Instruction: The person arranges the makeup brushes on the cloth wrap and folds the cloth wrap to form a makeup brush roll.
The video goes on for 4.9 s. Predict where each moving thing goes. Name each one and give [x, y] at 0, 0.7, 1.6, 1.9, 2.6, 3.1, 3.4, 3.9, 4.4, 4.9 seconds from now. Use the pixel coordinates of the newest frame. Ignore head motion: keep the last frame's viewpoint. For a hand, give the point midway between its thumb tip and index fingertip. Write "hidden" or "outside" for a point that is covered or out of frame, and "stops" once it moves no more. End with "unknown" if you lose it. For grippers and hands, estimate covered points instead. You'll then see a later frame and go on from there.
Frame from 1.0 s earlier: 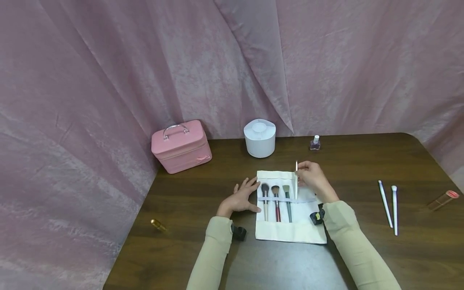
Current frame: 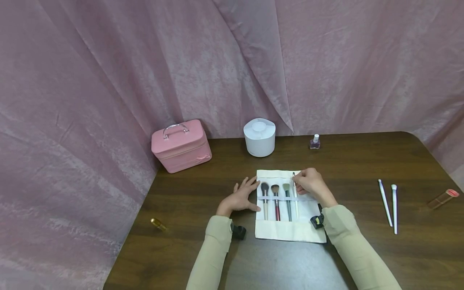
thin white brush with brown tip: [296, 195] [296, 202] stops
slim lavender brush with small tip: [385, 203] [385, 203] [385, 203] [385, 203] [385, 203] [385, 203] [386, 203] [386, 202] [382, 202] [370, 191]
right hand: [290, 180] [293, 189] [294, 193] [300, 181] [340, 172] [366, 176] [377, 182] [384, 192] [377, 191] [366, 178]

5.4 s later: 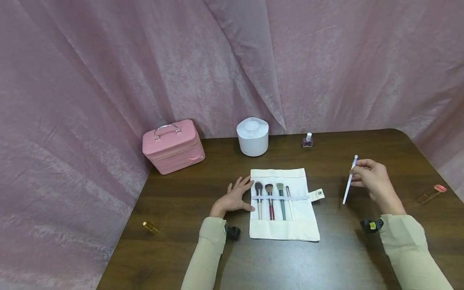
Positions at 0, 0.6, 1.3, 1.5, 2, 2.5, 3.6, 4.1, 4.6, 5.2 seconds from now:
slim lavender brush with small tip: [350, 180] [329, 169] [307, 172] [304, 174] [297, 181] [297, 190] [299, 204] stops
right hand: [347, 167] [331, 157] [310, 161] [305, 164] [295, 169] [293, 175] [292, 191] [293, 190] [299, 172] [326, 174]

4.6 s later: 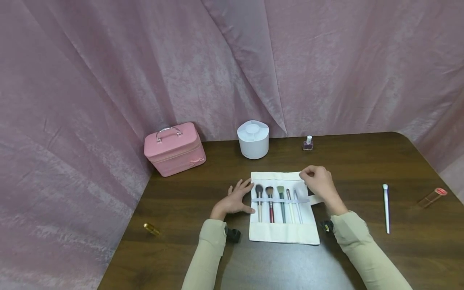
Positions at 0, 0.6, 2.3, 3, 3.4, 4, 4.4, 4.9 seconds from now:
lavender brush with fluffy white head: [386, 209] [386, 209] [370, 205] [332, 181] [318, 171] [306, 174] [303, 184] [303, 191]
right hand: [299, 174] [326, 177] [365, 192] [330, 168] [318, 160] [306, 165] [298, 172] [297, 176]

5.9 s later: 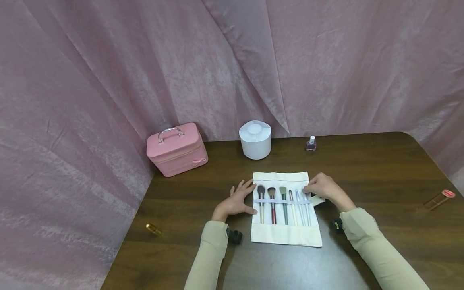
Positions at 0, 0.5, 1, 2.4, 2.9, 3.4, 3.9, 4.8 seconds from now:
white cloth brush wrap: [285, 209] [285, 209] [284, 209] [289, 207] [287, 202] [286, 201] [285, 200] [286, 194]
thin white brush with brown tip: [293, 207] [293, 207] [292, 202] [293, 200] [290, 194] stops
slim lavender brush with small tip: [300, 207] [300, 207] hidden [298, 195] [292, 188] [288, 187] stops
lavender brush with fluffy white head: [307, 206] [307, 206] [305, 197] [301, 191] [293, 184] [287, 181] stops
left hand: [254, 197] [256, 184] [279, 173] [264, 183] [257, 194] [256, 212] [256, 217] [259, 199]
right hand: [303, 192] [303, 182] [277, 208] [283, 245] [296, 234] [307, 223] [305, 215] [307, 203]

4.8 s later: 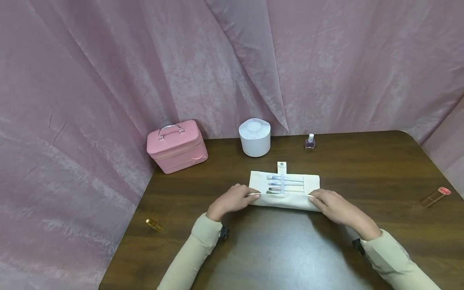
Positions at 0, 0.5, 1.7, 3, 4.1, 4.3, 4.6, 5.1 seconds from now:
left hand: [258, 196] [254, 189] [269, 197] [265, 196] [268, 185] [273, 192] [276, 192] [276, 195]
right hand: [305, 200] [308, 192] [302, 184] [294, 195] [292, 183] [290, 184] [286, 187] [285, 193]

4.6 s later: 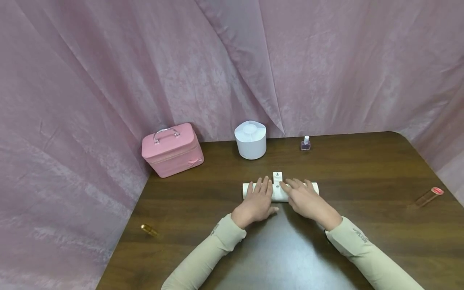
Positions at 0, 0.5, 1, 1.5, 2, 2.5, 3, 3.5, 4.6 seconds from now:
right hand: [282, 189] [281, 195] [280, 194] [279, 176] [278, 179] [277, 184] [278, 187] [278, 191] [278, 192]

